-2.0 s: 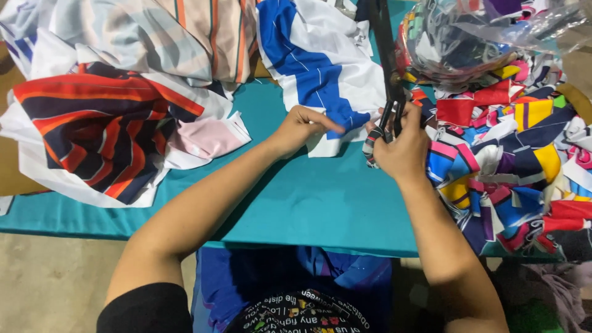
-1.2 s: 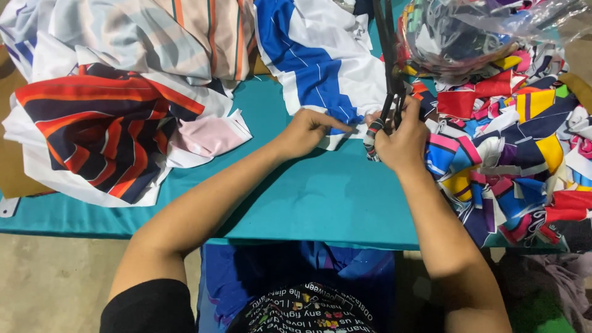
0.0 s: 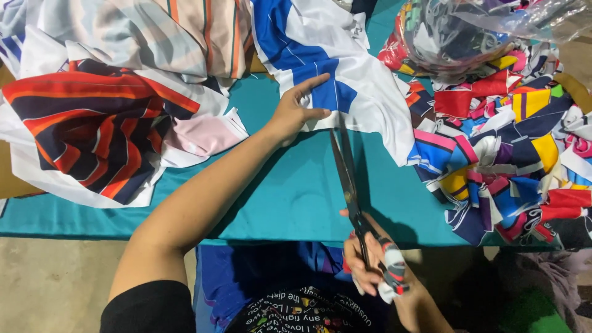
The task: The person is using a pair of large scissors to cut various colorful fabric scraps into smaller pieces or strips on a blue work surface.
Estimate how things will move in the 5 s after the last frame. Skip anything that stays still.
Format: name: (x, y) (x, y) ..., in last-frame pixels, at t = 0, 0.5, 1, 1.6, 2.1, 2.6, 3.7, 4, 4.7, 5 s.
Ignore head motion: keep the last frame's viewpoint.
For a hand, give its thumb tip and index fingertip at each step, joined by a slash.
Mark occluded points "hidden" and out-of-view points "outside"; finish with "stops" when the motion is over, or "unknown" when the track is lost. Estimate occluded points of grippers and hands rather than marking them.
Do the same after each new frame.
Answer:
large black scissors: (352, 202) (347, 178) (346, 176) (348, 174) (348, 172) (347, 176) (347, 172) stops
left hand: (331, 113)/(329, 76) (331, 117)/(330, 76) (331, 118)/(333, 74) (334, 123)/(336, 75) (337, 127)/(335, 75) (327, 110)/(339, 86) (338, 132)/(333, 71) (339, 134)/(336, 72) (342, 140)/(338, 75) (342, 140)/(338, 76)
right hand: (369, 239)/(343, 211) (350, 211)/(336, 195) (343, 213)/(334, 197) (340, 211)/(333, 194) (338, 211)/(333, 193) (342, 213)/(335, 197) (341, 208)/(334, 192) stops

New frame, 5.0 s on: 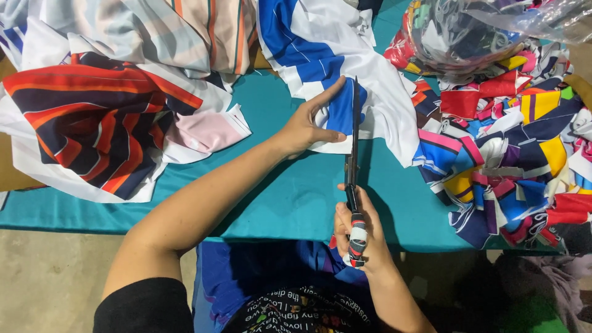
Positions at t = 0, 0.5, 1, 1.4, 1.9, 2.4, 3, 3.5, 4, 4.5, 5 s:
large black scissors: (352, 170) (352, 174) (452, 149) (399, 96) (367, 72) (401, 61) (377, 75) (338, 85) (342, 83) (406, 62) (387, 72)
blue and white fabric piece: (327, 65) (326, 63) (328, 63) (324, 64) (317, 63) (325, 66) (325, 67) (329, 75) (328, 74) (328, 108) (320, 111)
left hand: (347, 140)/(345, 74) (326, 91)/(334, 77) (317, 100)/(332, 85) (321, 106)/(336, 87) (307, 101)/(319, 74) (301, 109)/(311, 109) (304, 95)/(324, 110) (327, 114)/(330, 95) (331, 110)/(331, 81) (343, 196)/(330, 192) (306, 25)/(315, 6)
right hand: (341, 206)/(335, 190) (348, 217)/(342, 198) (408, 199)/(440, 170) (391, 160)/(415, 106) (347, 107)/(374, 70) (374, 97)/(405, 66) (361, 111)/(385, 71) (361, 139)/(357, 93) (361, 136)/(360, 85) (381, 100)/(415, 62) (368, 112)/(396, 71)

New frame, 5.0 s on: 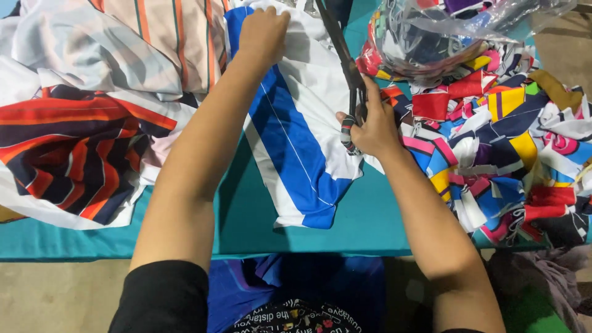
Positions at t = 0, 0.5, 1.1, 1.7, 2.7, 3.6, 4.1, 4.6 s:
large black scissors: (352, 76) (367, 70) (365, 69) (369, 71) (374, 64) (350, 75) (346, 72) (332, 82)
blue and white fabric piece: (296, 118) (309, 125) (310, 123) (310, 124) (314, 115) (309, 113) (306, 106) (305, 99)
left hand: (276, 36)/(284, 18) (353, 20)/(355, 18) (300, 22)/(298, 24) (328, 65)/(328, 64) (263, 34)/(247, 22) (280, 122)/(267, 117) (287, 115)/(307, 106) (281, 107)/(283, 85)
right hand: (339, 116)/(361, 74) (345, 107)/(377, 71) (346, 108)/(375, 73) (347, 107)/(379, 70) (353, 104)/(386, 67) (336, 116)/(356, 75) (333, 113)/(355, 74) (318, 128)/(338, 88)

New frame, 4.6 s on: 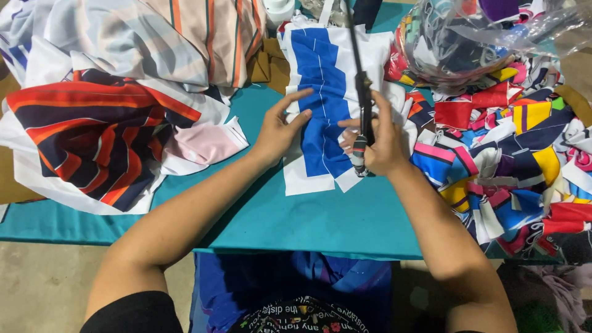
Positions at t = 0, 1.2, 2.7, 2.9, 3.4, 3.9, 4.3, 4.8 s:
large black scissors: (363, 88) (374, 160) (362, 209) (367, 210) (361, 212) stops
blue and white fabric piece: (333, 104) (338, 103) (339, 93) stops
left hand: (309, 110)/(313, 88) (316, 115)/(329, 99) (322, 116)/(332, 107) (310, 121)/(331, 127) (322, 134)/(331, 101) (323, 133)/(328, 94) (322, 133)/(327, 90) (317, 129)/(323, 84)
right hand: (345, 133)/(368, 95) (392, 201)/(360, 171) (396, 247)/(357, 220) (401, 249)/(363, 218) (392, 254)/(377, 297) (353, 225)/(382, 301) (364, 227)/(383, 305) (349, 226)/(382, 305)

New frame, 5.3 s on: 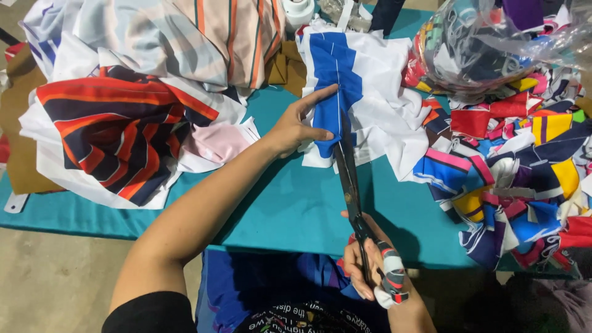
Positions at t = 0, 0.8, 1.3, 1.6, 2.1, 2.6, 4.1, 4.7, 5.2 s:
large black scissors: (352, 199) (348, 181) (348, 180) (347, 180) (348, 179) (349, 179) (375, 92) (388, 95) (390, 91)
blue and white fabric piece: (352, 96) (353, 96) (353, 96) (353, 96) (353, 96) (353, 96) (347, 99) (346, 106) (347, 104)
left hand: (333, 138)/(336, 88) (337, 144)/(333, 82) (338, 145)/(334, 83) (339, 146)/(335, 83) (339, 150)/(341, 88) (339, 152)/(342, 90) (315, 123)/(335, 106) (335, 150)/(343, 156) (333, 113)/(351, 111)
right hand: (368, 245)/(346, 211) (344, 220)/(336, 197) (340, 218)/(335, 197) (337, 218)/(334, 195) (337, 217)/(335, 196) (339, 216)/(336, 195) (367, 134)/(384, 95) (366, 138)/(392, 100) (364, 127)/(400, 95)

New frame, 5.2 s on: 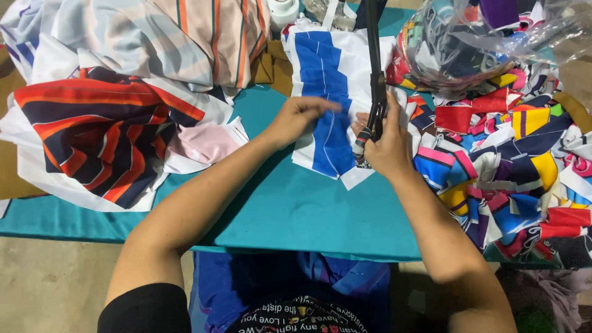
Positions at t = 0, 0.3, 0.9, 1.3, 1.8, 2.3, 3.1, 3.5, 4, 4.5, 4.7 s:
large black scissors: (378, 88) (384, 92) (375, 94) (374, 94) (378, 90) (379, 142) (354, 186) (347, 176) (339, 163) (341, 154) (341, 154)
left hand: (323, 110)/(341, 109) (317, 106)/(336, 102) (322, 119)/(340, 122) (324, 100)/(332, 84) (322, 119)/(344, 127) (322, 119)/(338, 122) (325, 122)/(331, 83) (327, 109)/(334, 88) (331, 127)/(333, 77) (333, 126)/(331, 72) (334, 126)/(331, 72)
right hand: (354, 124)/(388, 92) (359, 127)/(391, 94) (363, 132)/(390, 93) (355, 134)/(382, 98) (356, 126)/(387, 91) (400, 172)/(359, 161) (385, 240)/(348, 205) (372, 219)/(341, 194) (351, 206)/(327, 187) (345, 188)/(324, 187) (338, 194)/(327, 174)

